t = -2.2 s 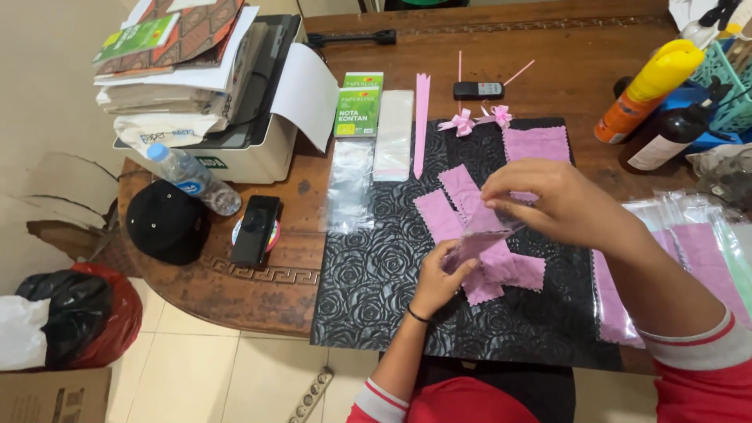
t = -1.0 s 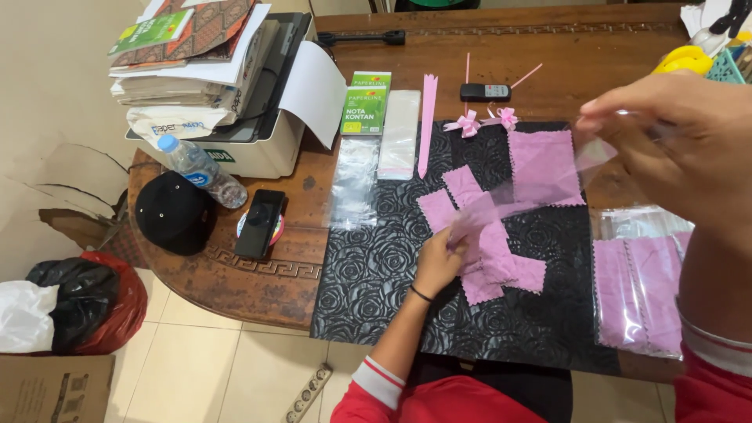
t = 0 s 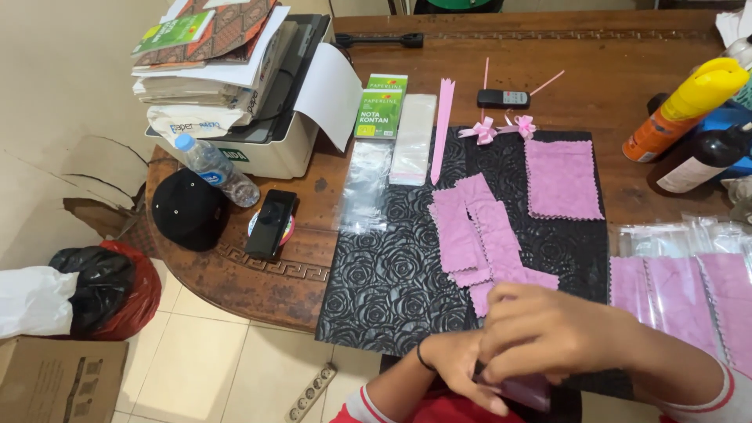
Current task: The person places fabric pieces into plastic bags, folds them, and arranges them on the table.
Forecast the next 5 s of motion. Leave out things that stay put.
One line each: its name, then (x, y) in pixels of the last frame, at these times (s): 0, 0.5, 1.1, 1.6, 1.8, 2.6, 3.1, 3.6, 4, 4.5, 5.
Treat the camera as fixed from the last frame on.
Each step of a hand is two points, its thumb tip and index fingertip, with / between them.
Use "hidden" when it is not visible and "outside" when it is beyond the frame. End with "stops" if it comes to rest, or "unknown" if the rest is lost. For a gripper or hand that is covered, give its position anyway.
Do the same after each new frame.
clear plastic bag: (519, 388) (546, 384) (545, 327) (399, 237) (356, 206) (351, 195) (355, 190) stops
clear plastic bag: (729, 288) (729, 288) (729, 288) (729, 288) (729, 288) (729, 288) (729, 288) (729, 288) (729, 288) (729, 288) (748, 306)
folded pink cloth: (729, 297) (729, 297) (729, 297) (729, 297) (729, 297) (729, 297) (729, 297) (729, 297) (729, 297) (729, 297) (745, 315)
left hand: (501, 414)/(542, 376) (541, 395)/(591, 408) (499, 358)/(533, 322) (405, 216)/(416, 199) (360, 190)/(359, 171) (371, 184)/(363, 170) (369, 181)/(362, 169) (374, 181)/(362, 169) (399, 186)/(384, 166) (526, 356)/(532, 352) (516, 356)/(518, 353)
right hand: (522, 379)/(486, 377) (524, 365)/(519, 351) (608, 314)/(599, 318) (563, 291)/(559, 267) (561, 318)/(555, 309) (561, 326)/(556, 322) (561, 328)/(556, 323) (559, 331)/(554, 327) (573, 338)/(571, 332) (743, 363)/outside (729, 363)/outside

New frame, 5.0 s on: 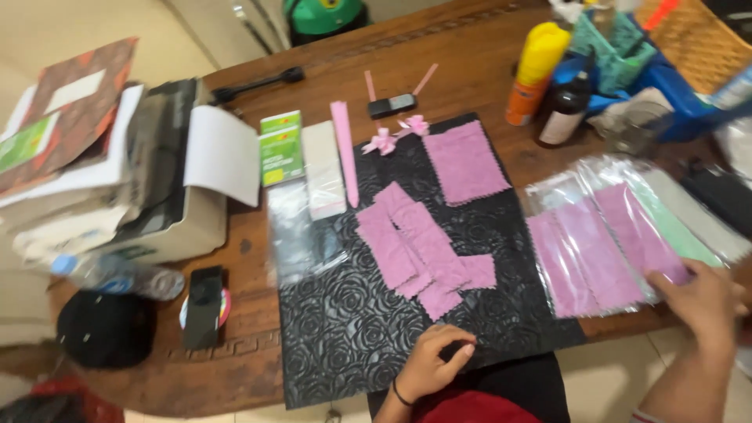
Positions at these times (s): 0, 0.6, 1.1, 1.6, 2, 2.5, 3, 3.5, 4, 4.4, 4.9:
clear plastic bag: (635, 226) (531, 254) (425, 286) (413, 278) (373, 267) (402, 352) (417, 337) (407, 326) (393, 319) (255, 300) (274, 247)
folded pink cloth: (638, 233) (552, 248) (457, 266) (450, 261) (425, 244) (443, 231) stops
left hand: (471, 347)/(473, 342) (456, 320)/(440, 297) (439, 292)/(429, 280) (437, 292)/(424, 276) (437, 294)/(414, 269) (393, 322)/(395, 271) (392, 324)/(406, 273) (412, 310)/(401, 274) (408, 330)/(394, 275) (265, 303)/(243, 280) (276, 236)/(259, 214)
right hand: (648, 273)/(679, 263) (610, 261)/(610, 225) (467, 248)/(455, 234) (447, 230)/(442, 227) (449, 202)/(442, 198) (427, 224)/(418, 219) (375, 258)/(370, 249) (378, 252)/(370, 243) (401, 235)/(391, 221) (463, 277)/(458, 267) (474, 277)/(470, 273)

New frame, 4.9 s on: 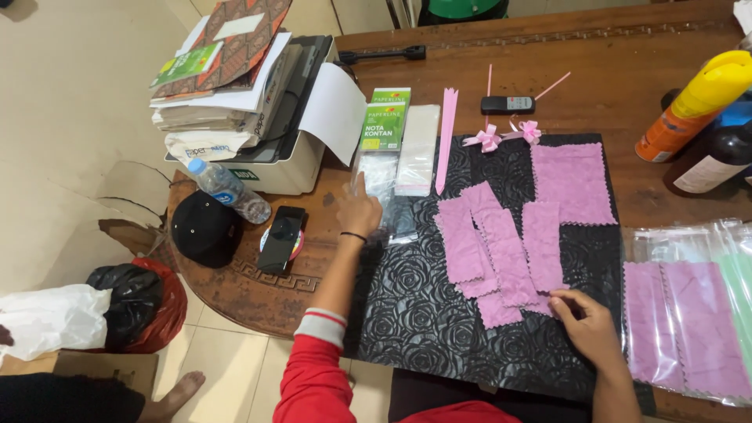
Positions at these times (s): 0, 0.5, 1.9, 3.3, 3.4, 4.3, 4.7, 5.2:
clear plastic bag: (703, 320) (703, 320) (703, 320) (703, 320) (708, 322) (555, 271) (520, 271) (527, 257)
folded pink cloth: (704, 329) (704, 329) (704, 329) (704, 329) (710, 332) (550, 275) (515, 277) (506, 266)
left hand: (370, 197)/(360, 173) (384, 192)/(366, 179) (399, 196)/(378, 180) (544, 338)/(550, 326) (552, 350)/(557, 345) (540, 312)/(494, 255) (525, 296)/(517, 274) (508, 280)/(499, 259)
right hand: (555, 302)/(550, 296) (553, 304)/(549, 297) (553, 305)/(548, 299) (739, 382)/(743, 377) outside/(748, 376) (582, 258)/(561, 238) (536, 255)/(522, 245) (591, 235)/(572, 226)

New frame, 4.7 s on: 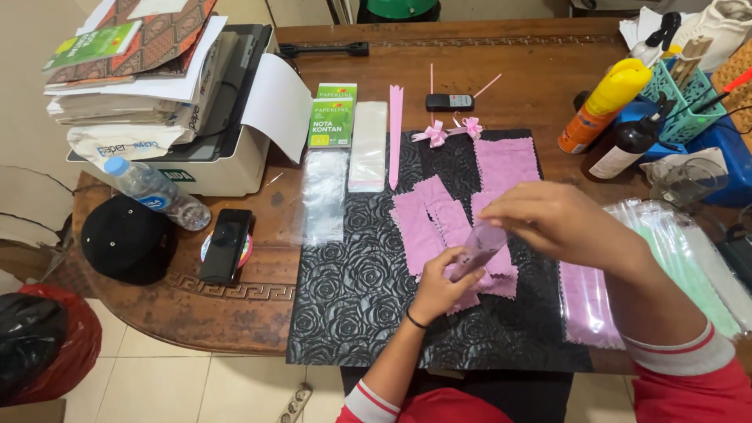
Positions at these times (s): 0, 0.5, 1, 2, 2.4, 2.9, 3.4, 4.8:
clear plastic bag: (479, 247) (494, 227) (478, 333) (330, 210) (298, 229) (309, 216) (309, 207) (314, 193)
folded pink cloth: (475, 253) (461, 246) (450, 239) stops
clear plastic bag: (593, 294) (593, 294) (593, 294) (593, 294) (593, 294) (593, 294) (593, 294) (618, 273)
folded pink cloth: (593, 300) (593, 300) (593, 300) (593, 300) (593, 300) (593, 300) (593, 300) (626, 277)
left hand: (481, 272)/(472, 253) (465, 258)/(454, 241) (448, 273)/(455, 254) (333, 208)/(333, 202) (300, 221)/(305, 207) (341, 214)/(320, 212) (326, 204)/(315, 207) (398, 217)/(379, 200)
right hand: (497, 228)/(483, 220) (548, 201)/(533, 194) (475, 290)/(456, 289) (488, 245)/(479, 231) (497, 278)/(490, 266) (496, 284)/(488, 274) (497, 289)/(489, 277) (606, 321)/(612, 311)

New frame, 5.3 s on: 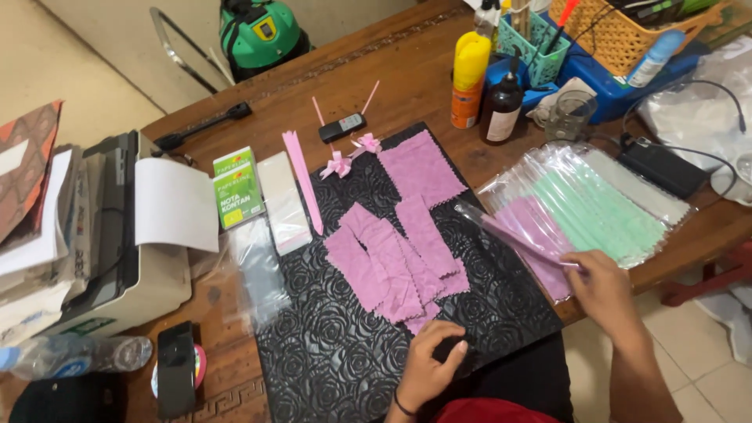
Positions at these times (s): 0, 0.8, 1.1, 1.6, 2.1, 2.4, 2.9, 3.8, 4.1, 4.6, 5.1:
clear plastic bag: (515, 239) (404, 288) (389, 282) (351, 281) (400, 333) (391, 345) (389, 326) (228, 313) (226, 282) (242, 283) (243, 286)
folded pink cloth: (525, 244) (404, 295) (395, 311) (391, 300) (373, 289) stops
left hand: (464, 342)/(465, 335) (429, 314)/(412, 283) (419, 308)/(404, 281) (396, 288)/(353, 263) (350, 311)/(360, 276) (411, 359)/(399, 278) (404, 341)/(386, 281) (238, 311)/(192, 286) (227, 278)/(211, 243) (268, 268)/(252, 256) (257, 282)/(263, 274)
right hand: (569, 270)/(559, 260) (376, 273)/(369, 275) (361, 270)/(352, 274) (355, 232)/(345, 238) (360, 272)/(352, 265) (341, 282)/(333, 288) (336, 262)/(326, 263) (460, 287)/(451, 274) (487, 291)/(481, 287) (496, 293)/(491, 288) (494, 290)/(489, 287)

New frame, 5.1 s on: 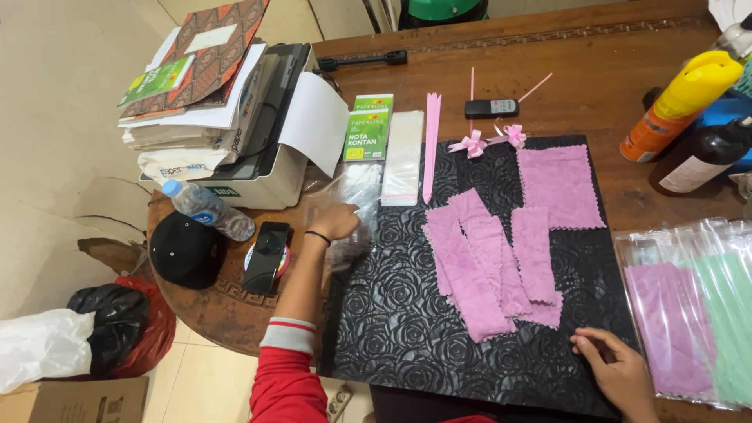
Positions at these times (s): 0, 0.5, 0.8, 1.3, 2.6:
left hand: (355, 217)/(359, 212) (343, 191)/(350, 174) (353, 199)/(358, 187) (360, 211)/(365, 220) (374, 199)/(348, 197)

